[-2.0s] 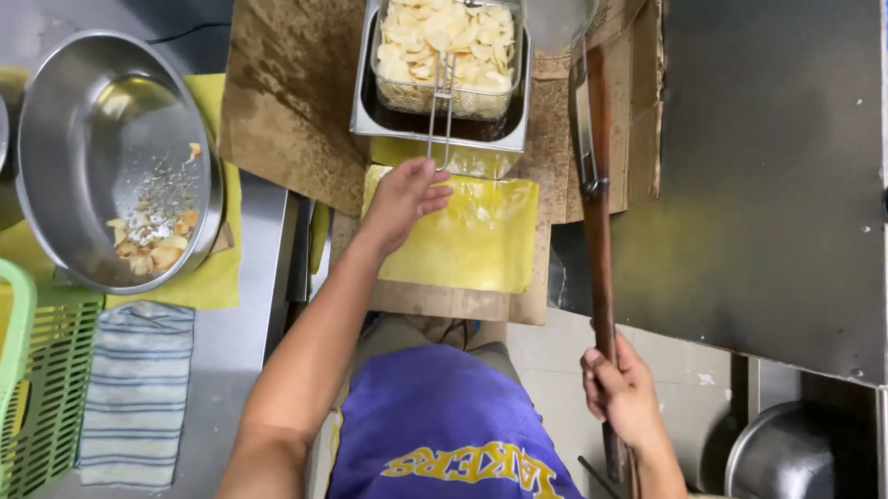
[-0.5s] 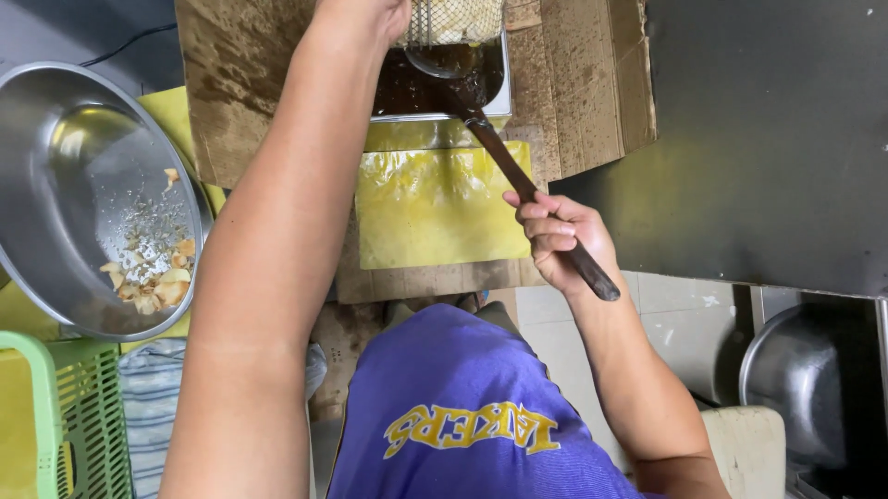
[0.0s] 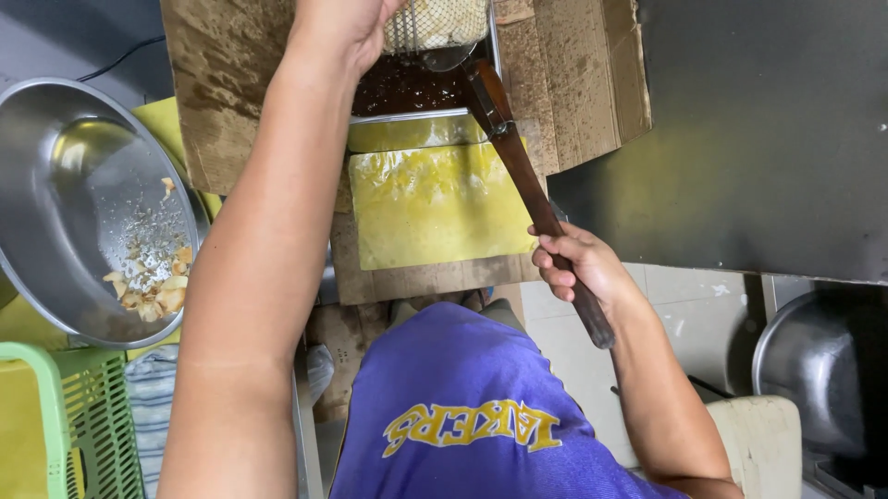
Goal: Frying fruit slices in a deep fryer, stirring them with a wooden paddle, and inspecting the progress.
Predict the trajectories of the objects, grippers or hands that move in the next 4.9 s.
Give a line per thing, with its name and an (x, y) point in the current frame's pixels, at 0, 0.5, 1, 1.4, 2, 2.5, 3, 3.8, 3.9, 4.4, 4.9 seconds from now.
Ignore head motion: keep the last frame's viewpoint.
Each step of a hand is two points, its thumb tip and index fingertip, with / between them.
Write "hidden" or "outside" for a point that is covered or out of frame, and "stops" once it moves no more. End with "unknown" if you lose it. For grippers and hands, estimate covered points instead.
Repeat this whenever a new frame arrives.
wire fryer basket with fruit slices: hidden (438, 30) (397, 34) (397, 44) (396, 41) (393, 38) (397, 23) (440, 10) (442, 13) (398, 18) (392, 28)
mesh skimmer with long wooden paddle handle: (502, 132) (541, 159) (551, 169) (571, 148) (543, 122) (555, 138) (564, 153) (540, 160) (536, 159) (537, 168) (533, 173)
right hand: (544, 239)/(536, 236) (585, 305)/(567, 288) (596, 327)/(576, 305) (610, 327)/(588, 298) (578, 315)/(579, 318) (576, 314)/(568, 303) (571, 325)/(566, 322) (565, 318)/(559, 312) (564, 316)/(562, 317) (562, 318)/(558, 316) (559, 319)/(548, 307)

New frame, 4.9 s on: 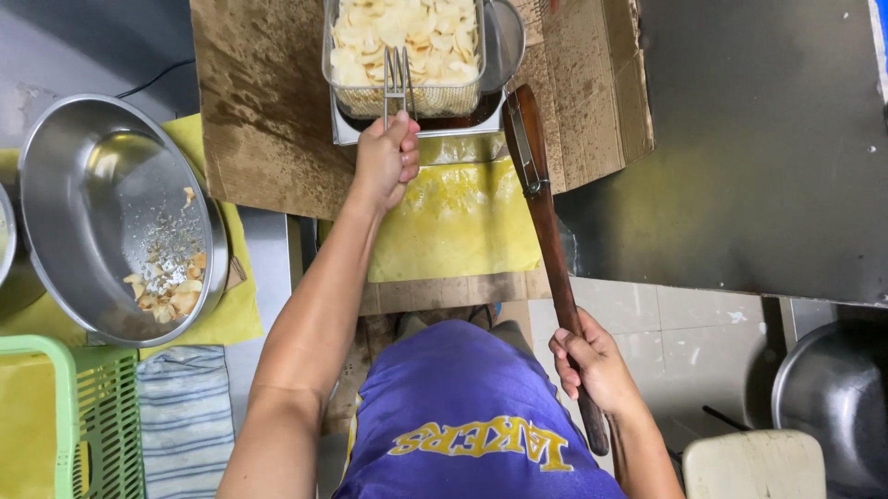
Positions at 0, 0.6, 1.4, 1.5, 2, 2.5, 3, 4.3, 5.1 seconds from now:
wire fryer basket with fruit slices: (404, 50) (400, 31) (394, 29) (393, 35) (387, 51) (400, 48) (404, 53) (351, 48) (244, 39)
mesh skimmer with long wooden paddle handle: (536, 187) (525, 180) (520, 188) (521, 181) (516, 193) (521, 194) (524, 196) (516, 202) (513, 199)
left hand: (403, 110)/(414, 125) (409, 107)/(414, 122) (406, 146)/(415, 162) (406, 126)/(413, 143) (403, 131)/(410, 149) (417, 135)/(424, 150) (420, 133)/(424, 150) (374, 111)/(386, 133) (255, 189)/(263, 199)

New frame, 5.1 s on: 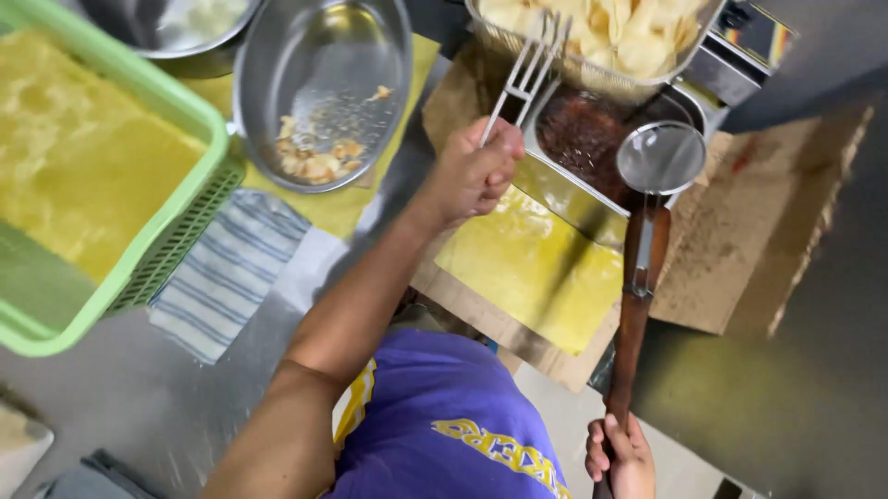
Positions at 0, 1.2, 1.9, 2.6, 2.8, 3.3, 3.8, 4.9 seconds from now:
wire fryer basket with fruit slices: (590, 30) outside hidden hidden hidden hidden (234, 7) (234, 7)
mesh skimmer with long wooden paddle handle: (637, 291) (626, 283) (677, 270) (681, 213) (677, 218) (678, 215) (674, 218) (687, 219)
left hand: (517, 141)/(512, 151) (170, 16)/(183, 32) (310, 153)/(311, 150) (409, 276)/(404, 269) (406, 294)/(399, 289) (348, 249)/(352, 249) (328, 237)/(325, 255) (309, 219)/(305, 244)
right hand: (608, 418)/(603, 414) (604, 403)/(599, 392) (654, 392)/(656, 390) (714, 296)/(727, 277) (707, 289)/(717, 283) (715, 258)/(741, 281) (710, 267)/(728, 270) (723, 265)/(753, 281)

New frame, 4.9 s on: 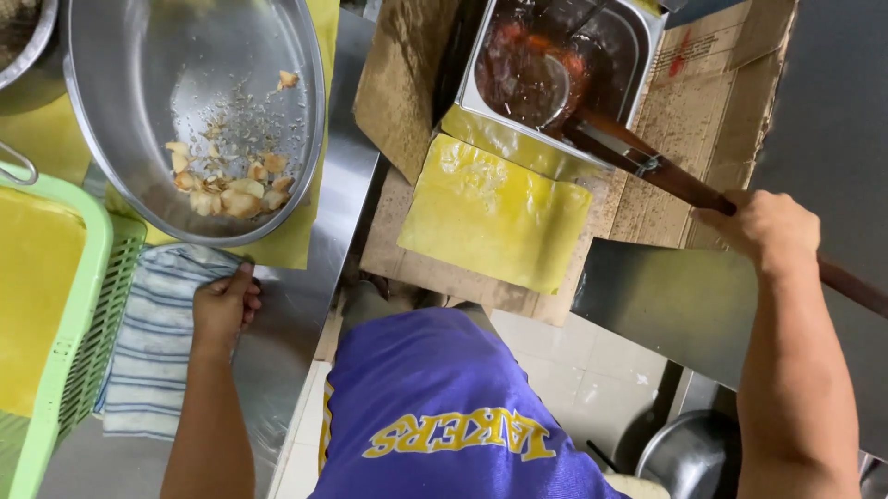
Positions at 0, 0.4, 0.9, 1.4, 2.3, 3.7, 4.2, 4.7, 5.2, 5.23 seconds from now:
mesh skimmer with long wooden paddle handle: (649, 165) (606, 159) (631, 166) (718, 131) (637, 155) (672, 153) (647, 171) (730, 127) (682, 154) (676, 156)
right hand: (691, 210)/(717, 216) (629, 200)/(652, 217) (645, 206)/(664, 188) (761, 169)/(766, 144) (661, 186)/(675, 173) (705, 178)/(726, 165) (674, 211)/(683, 195) (776, 163)/(784, 133) (729, 178)/(735, 174) (716, 181)/(725, 175)

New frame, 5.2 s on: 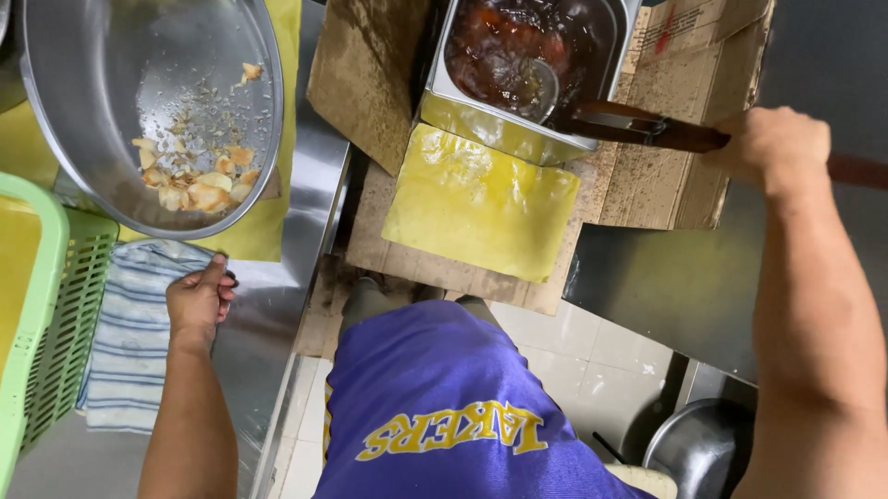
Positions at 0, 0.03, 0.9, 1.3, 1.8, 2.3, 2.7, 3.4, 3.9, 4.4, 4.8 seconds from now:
mesh skimmer with long wooden paddle handle: (655, 130) (649, 133) (608, 169) (676, 133) (618, 135) (622, 157) (670, 153) (610, 142) (596, 186) (587, 220) (571, 217)
right hand: (703, 152)/(711, 149) (690, 156)/(702, 150) (626, 216)/(643, 195) (707, 174)/(717, 149) (658, 167)/(663, 155) (650, 203)/(667, 174) (687, 204)/(701, 191) (630, 182)/(646, 166) (608, 232)/(625, 223) (578, 261)/(578, 269) (562, 258)/(574, 271)

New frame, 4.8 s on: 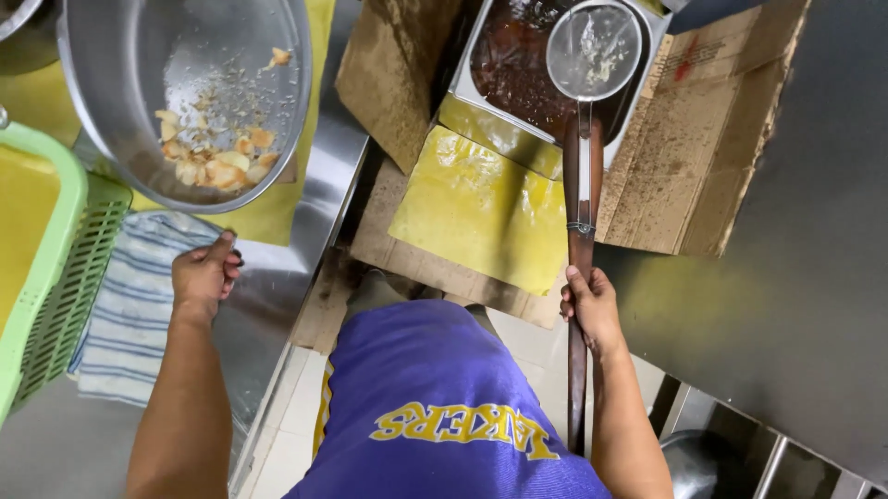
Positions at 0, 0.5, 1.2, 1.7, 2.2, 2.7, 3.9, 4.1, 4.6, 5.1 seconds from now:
mesh skimmer with long wooden paddle handle: (581, 229) (581, 232) (431, 202) (428, 193) (443, 204) (667, 177) (664, 165) (656, 165) (614, 162) (695, 142)
right hand: (568, 268)/(579, 283) (574, 273)/(581, 287) (477, 252)/(481, 218) (469, 245)/(477, 216) (473, 255)/(460, 235) (674, 215)/(682, 214) (684, 200)/(696, 190) (678, 198)/(686, 182) (622, 194)/(636, 184) (708, 174)/(731, 173)

